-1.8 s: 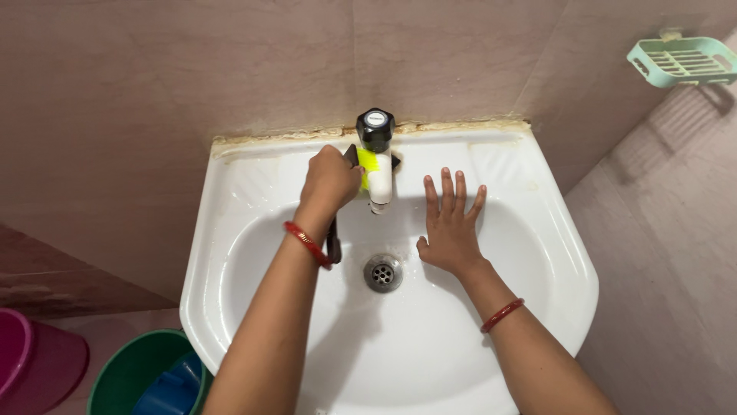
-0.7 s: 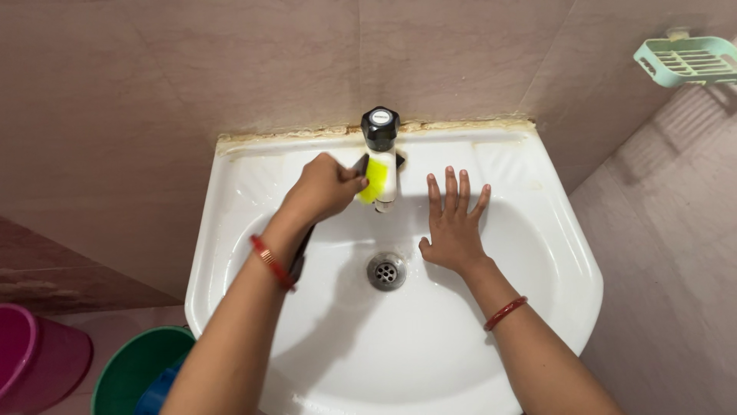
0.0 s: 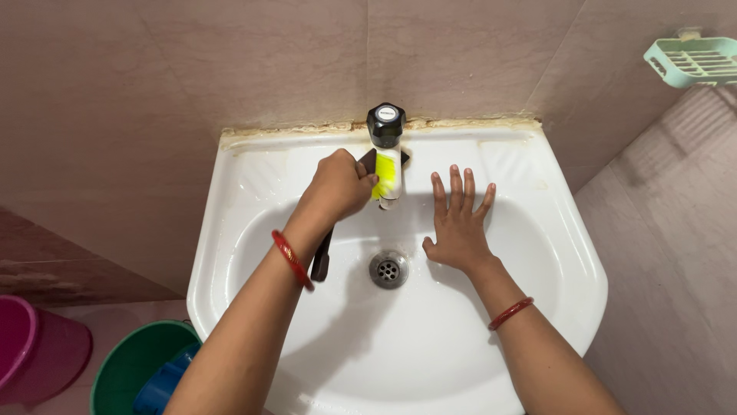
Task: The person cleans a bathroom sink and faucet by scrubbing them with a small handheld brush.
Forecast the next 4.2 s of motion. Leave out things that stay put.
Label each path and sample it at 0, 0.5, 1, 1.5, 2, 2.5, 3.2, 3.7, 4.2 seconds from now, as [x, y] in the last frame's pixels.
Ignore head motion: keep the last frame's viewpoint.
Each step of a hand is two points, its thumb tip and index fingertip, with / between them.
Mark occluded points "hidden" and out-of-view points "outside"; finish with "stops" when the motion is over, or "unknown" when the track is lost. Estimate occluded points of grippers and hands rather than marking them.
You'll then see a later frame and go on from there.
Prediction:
black scrub brush with yellow-green bristles: [373, 169] [384, 171] [389, 162] [383, 218] [391, 218] [375, 220] [384, 218] [382, 224] [392, 225]
left hand: [373, 177]/[357, 182] [383, 186]/[373, 172] [381, 185]/[379, 158] [358, 223]/[382, 213] [377, 222]/[378, 209] [365, 223]/[364, 211] [369, 221]/[374, 210] [371, 225]/[377, 216] [375, 224]/[385, 217]

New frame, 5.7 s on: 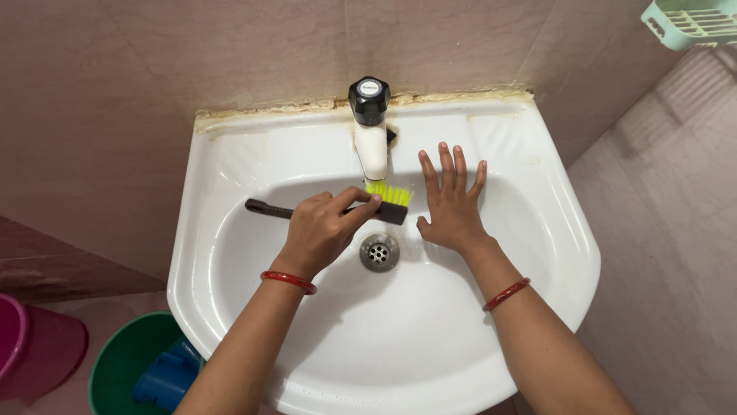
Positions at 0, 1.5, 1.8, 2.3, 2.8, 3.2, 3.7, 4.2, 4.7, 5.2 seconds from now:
black scrub brush with yellow-green bristles: [388, 210] [386, 208] [380, 209] [387, 205] [379, 207] [376, 205] [393, 200] [392, 194] [381, 204] [378, 200]
left hand: [367, 212]/[378, 203] [367, 210]/[375, 201] [365, 211]/[372, 200] [367, 209]/[373, 198] [364, 212]/[371, 200] [366, 209]/[370, 196] [380, 206]/[377, 197] [385, 204]/[373, 203] [377, 212]/[365, 210] [373, 208]/[360, 210]

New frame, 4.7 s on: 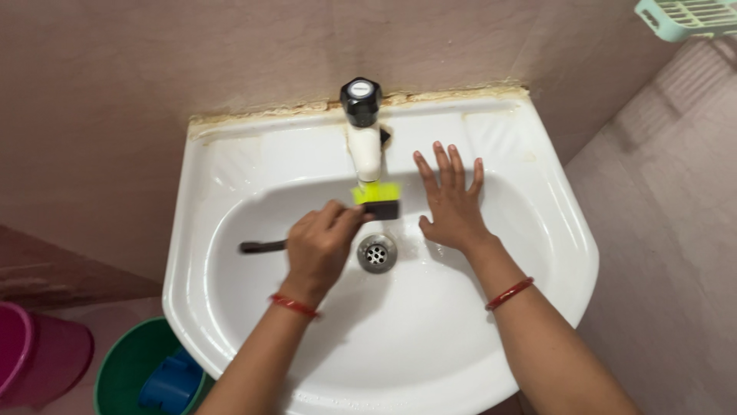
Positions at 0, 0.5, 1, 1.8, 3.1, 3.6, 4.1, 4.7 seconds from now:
black scrub brush with yellow-green bristles: [378, 207] [374, 203] [384, 195] [377, 206] [355, 203] [373, 207] [378, 207] [353, 201]
left hand: [373, 215]/[361, 213] [369, 211]/[357, 213] [378, 205]/[362, 204] [367, 213]/[352, 211] [355, 206]/[337, 205] [366, 212]/[351, 206] [368, 214]/[351, 208] [348, 203]/[329, 201]

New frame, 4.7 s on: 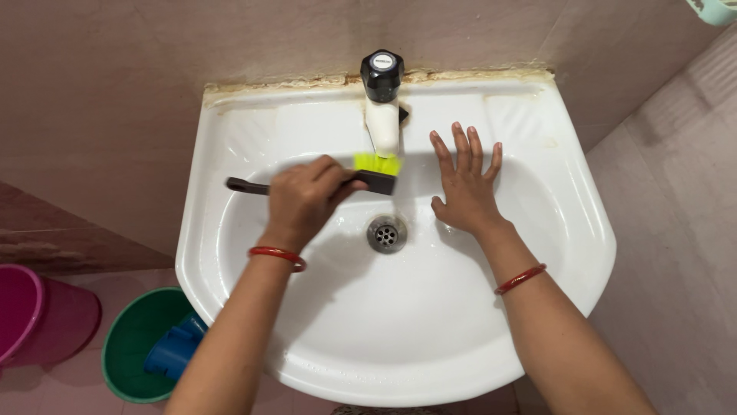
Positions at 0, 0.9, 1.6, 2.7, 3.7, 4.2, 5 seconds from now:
black scrub brush with yellow-green bristles: [371, 180] [396, 188] [390, 187] [393, 184] [388, 340] [386, 347] [430, 346]
left hand: [365, 182]/[346, 180] [387, 193]/[369, 188] [381, 194]/[362, 189] [381, 190]/[362, 185] [379, 346]/[353, 343] [377, 353]/[353, 346] [418, 351]/[394, 343]

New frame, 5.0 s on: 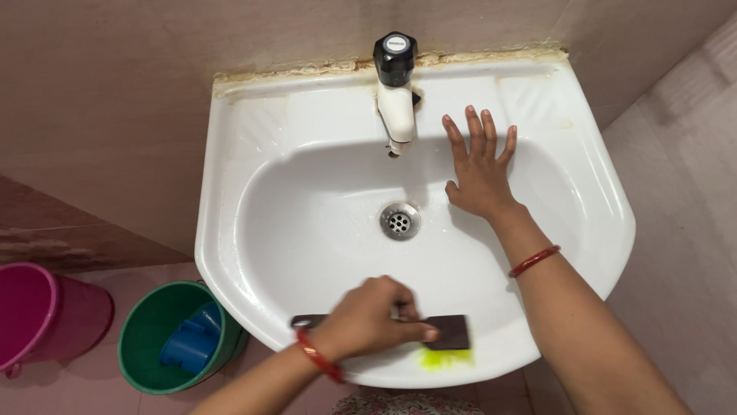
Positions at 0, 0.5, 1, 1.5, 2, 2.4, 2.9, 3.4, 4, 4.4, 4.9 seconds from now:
black scrub brush with yellow-green bristles: [443, 333] [457, 330] [445, 332] [379, 294] [385, 257] [354, 236] [426, 275] [412, 270] [473, 339] [552, 348] [571, 237]
left hand: [432, 338]/[407, 331] [448, 336]/[421, 329] [435, 337]/[409, 328] [386, 309]/[365, 297] [377, 261]/[360, 255] [349, 241]/[330, 236] [422, 279]/[403, 274] [410, 272]/[392, 268] [462, 343]/[432, 333] [538, 354]/[505, 344] [555, 242]/[536, 249]
right hand: [451, 185]/[446, 119] [452, 186]/[449, 119] [453, 192]/[447, 123] [453, 187]/[448, 122] [450, 186]/[444, 124] [451, 186]/[441, 125] [449, 183]/[442, 123] [449, 187]/[443, 124] [512, 183]/[507, 135] [530, 201]/[528, 159] [548, 185]/[559, 184]

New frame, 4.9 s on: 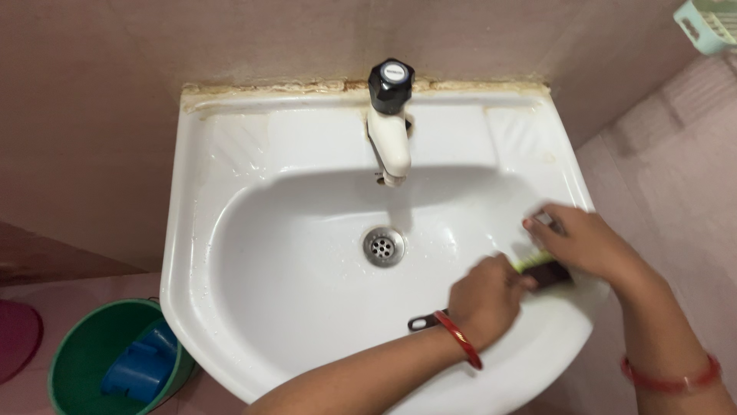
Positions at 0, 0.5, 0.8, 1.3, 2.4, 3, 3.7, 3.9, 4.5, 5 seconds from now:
black scrub brush with yellow-green bristles: [539, 274] [490, 270] [392, 297] [372, 260] [321, 291] [293, 275] [259, 264] [263, 225] [280, 202] [282, 229]
left hand: [524, 280]/[506, 285] [386, 293]/[380, 272] [234, 256]/[212, 218] [188, 235]/[165, 184] [199, 235]/[170, 184] [201, 235]/[173, 183] [204, 230]/[176, 184] [204, 231]/[177, 186] [201, 222]/[175, 188] [199, 216]/[170, 193]
right hand: [518, 221]/[527, 220] [449, 250]/[469, 217] [398, 308]/[375, 278] [378, 278]/[358, 245] [330, 301]/[311, 265] [300, 286]/[284, 250] [271, 278]/[247, 240] [270, 242]/[252, 205] [278, 225]/[271, 186] [296, 251]/[276, 220]

